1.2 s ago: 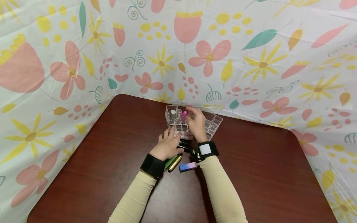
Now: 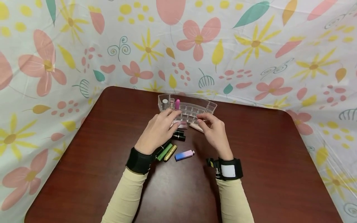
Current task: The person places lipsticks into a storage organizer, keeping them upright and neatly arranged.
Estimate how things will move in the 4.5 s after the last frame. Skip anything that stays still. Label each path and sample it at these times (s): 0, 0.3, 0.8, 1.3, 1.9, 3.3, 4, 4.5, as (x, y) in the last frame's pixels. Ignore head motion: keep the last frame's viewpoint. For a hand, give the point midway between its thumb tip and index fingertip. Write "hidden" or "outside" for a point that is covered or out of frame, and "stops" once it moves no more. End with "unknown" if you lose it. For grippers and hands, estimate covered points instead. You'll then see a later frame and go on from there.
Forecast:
gold lipstick: (170, 153) (170, 153) (170, 153) (167, 157) (167, 157) (168, 156) (180, 133) (196, 123)
left hand: (186, 118) (182, 123) (171, 146) (166, 155) (166, 155) (171, 155) (184, 135) (192, 125)
right hand: (202, 118) (199, 121) (178, 139) (172, 148) (173, 150) (176, 152) (189, 132) (207, 126)

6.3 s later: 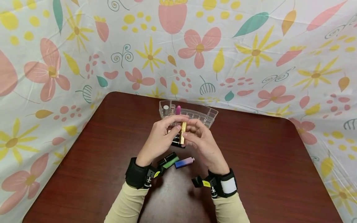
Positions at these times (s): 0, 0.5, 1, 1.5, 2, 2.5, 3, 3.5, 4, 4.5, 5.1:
gold lipstick: (183, 133) (186, 131) (186, 130) (187, 130) (184, 137) (189, 115) (183, 105) (184, 109) (184, 112) stops
left hand: (190, 123) (195, 130) (196, 129) (196, 130) (195, 135) (185, 130) (181, 132) (182, 136) (182, 136) (182, 136) (182, 133)
right hand: (189, 129) (193, 125) (195, 122) (196, 122) (190, 131) (194, 109) (187, 103) (189, 108) (187, 111) (188, 111) (196, 116)

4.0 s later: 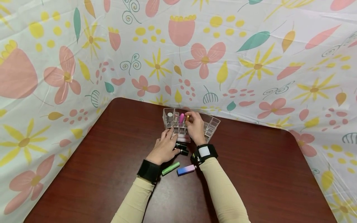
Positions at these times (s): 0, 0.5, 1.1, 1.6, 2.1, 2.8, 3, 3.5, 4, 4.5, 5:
blue and pink gradient lipstick: (186, 170) (186, 170) (186, 170) (186, 170) (186, 170) (191, 167) (191, 166) (190, 162) (192, 138) stops
left hand: (184, 142) (185, 143) (185, 140) (182, 130) (186, 158) (189, 167) (189, 166) (189, 161) (194, 139) (193, 137) (193, 135)
right hand: (191, 118) (191, 118) (199, 123) (197, 135) (194, 154) (198, 167) (197, 166) (199, 164) (205, 141) (206, 138) (205, 137)

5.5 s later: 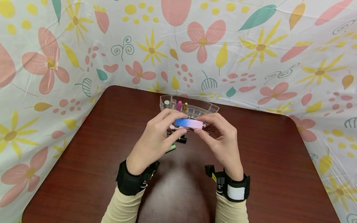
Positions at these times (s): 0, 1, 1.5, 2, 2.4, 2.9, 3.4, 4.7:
blue and pink gradient lipstick: (189, 124) (193, 126) (193, 129) (192, 129) (195, 129) (192, 126) (188, 129) (191, 106)
left hand: (191, 124) (200, 129) (202, 128) (202, 129) (203, 128) (201, 126) (197, 127) (192, 126)
right hand: (201, 126) (205, 116) (202, 118) (200, 119) (202, 119) (198, 119) (194, 122) (199, 100)

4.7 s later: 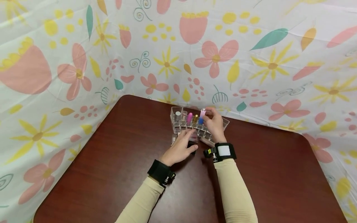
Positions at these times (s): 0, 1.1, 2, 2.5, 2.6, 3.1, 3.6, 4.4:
left hand: (202, 137) (202, 138) (199, 134) (183, 119) (185, 121) (182, 130) (179, 151) (177, 160)
right hand: (210, 111) (209, 117) (213, 119) (230, 122) (230, 123) (219, 128) (187, 148) (183, 157)

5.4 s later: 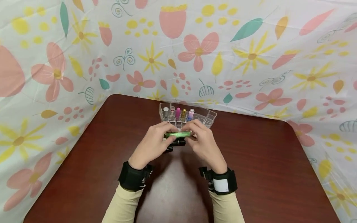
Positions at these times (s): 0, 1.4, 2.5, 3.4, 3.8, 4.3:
green lipstick: (179, 134) (184, 130) (181, 127) (181, 126) (185, 127) (184, 133)
left hand: (182, 136) (186, 132) (181, 126) (183, 126) (187, 131) (192, 133)
right hand: (189, 135) (196, 134) (191, 129) (194, 124) (198, 119) (193, 122)

